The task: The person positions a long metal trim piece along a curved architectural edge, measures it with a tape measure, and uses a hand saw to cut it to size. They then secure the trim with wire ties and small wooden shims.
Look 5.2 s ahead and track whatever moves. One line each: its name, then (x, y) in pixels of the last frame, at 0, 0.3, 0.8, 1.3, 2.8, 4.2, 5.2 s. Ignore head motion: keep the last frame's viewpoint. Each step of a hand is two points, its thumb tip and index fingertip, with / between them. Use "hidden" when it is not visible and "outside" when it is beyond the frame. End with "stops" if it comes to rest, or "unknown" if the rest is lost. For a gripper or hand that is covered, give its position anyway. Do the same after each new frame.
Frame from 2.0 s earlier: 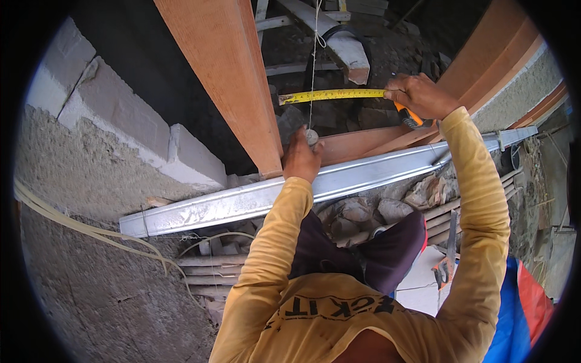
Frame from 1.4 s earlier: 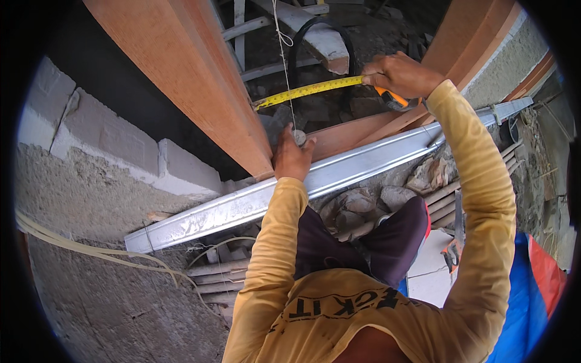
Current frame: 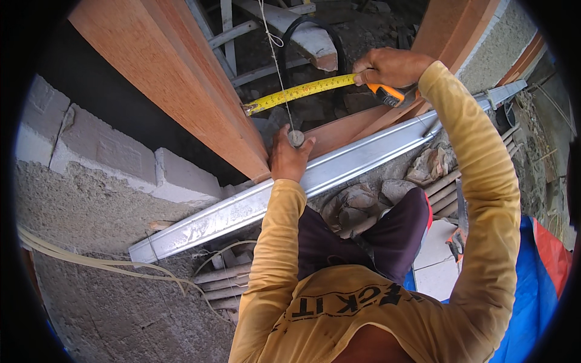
left hand: (311, 139)/(285, 127) (312, 139)/(286, 127) (312, 139)/(286, 126) (312, 140)/(285, 127) (247, 184)/(215, 174) (237, 188)/(214, 177) (226, 133)/(236, 126)

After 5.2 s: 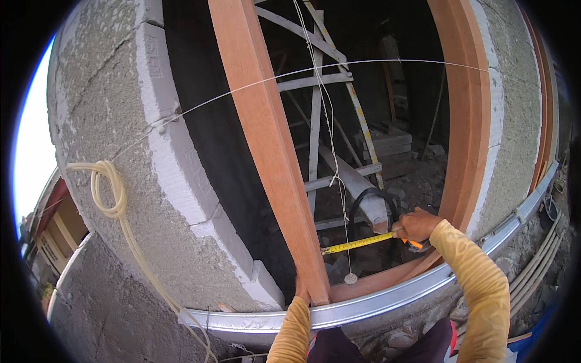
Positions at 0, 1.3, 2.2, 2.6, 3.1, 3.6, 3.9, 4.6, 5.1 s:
orange and black tape measure with yellow blade: (413, 243) (416, 242) (413, 245) (435, 242) (432, 344) (414, 359) outside outside outside
right hand: (398, 235)/(398, 233) (392, 235)/(387, 231) (396, 234)/(398, 235) (428, 219)/(432, 221) (411, 336)/(419, 341) outside outside (345, 311)/(346, 305) (338, 313)/(345, 308)

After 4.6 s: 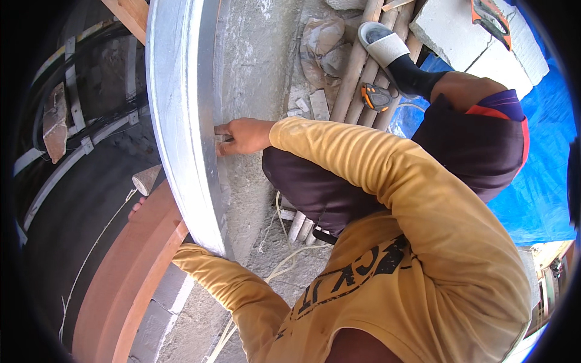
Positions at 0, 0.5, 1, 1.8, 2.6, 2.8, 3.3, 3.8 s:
orange and black tape measure with yellow blade: (378, 97) (378, 97) (378, 97) (378, 97) (378, 97) (377, 93) (376, 85) (217, 249)
left hand: (168, 206)/(144, 197) (171, 206)/(146, 197) (148, 201)/(147, 183) (137, 231)/(137, 209) (137, 230)/(138, 205) (143, 229)/(141, 211) (140, 231)/(140, 209) (174, 279)/(180, 264)
right hand: (217, 153)/(213, 133) (218, 161)/(217, 135) (235, 146)/(231, 132) (251, 167)/(243, 157) (254, 152)/(245, 136) (318, 82)/(333, 61) (374, 103)/(380, 66) (268, 236)/(226, 130)

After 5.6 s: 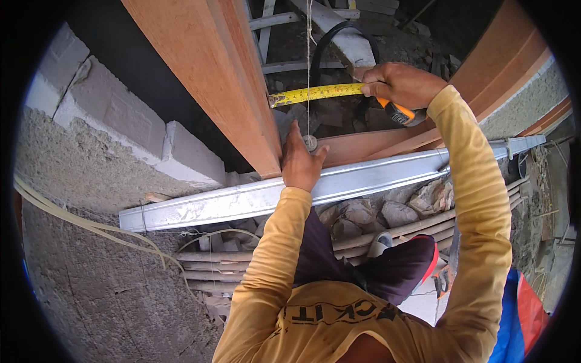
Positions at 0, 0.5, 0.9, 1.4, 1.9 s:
right hand: (366, 88)/(374, 91) (368, 90)/(366, 77) (365, 83)/(374, 86) (367, 87)/(366, 79) (369, 83)/(381, 87)

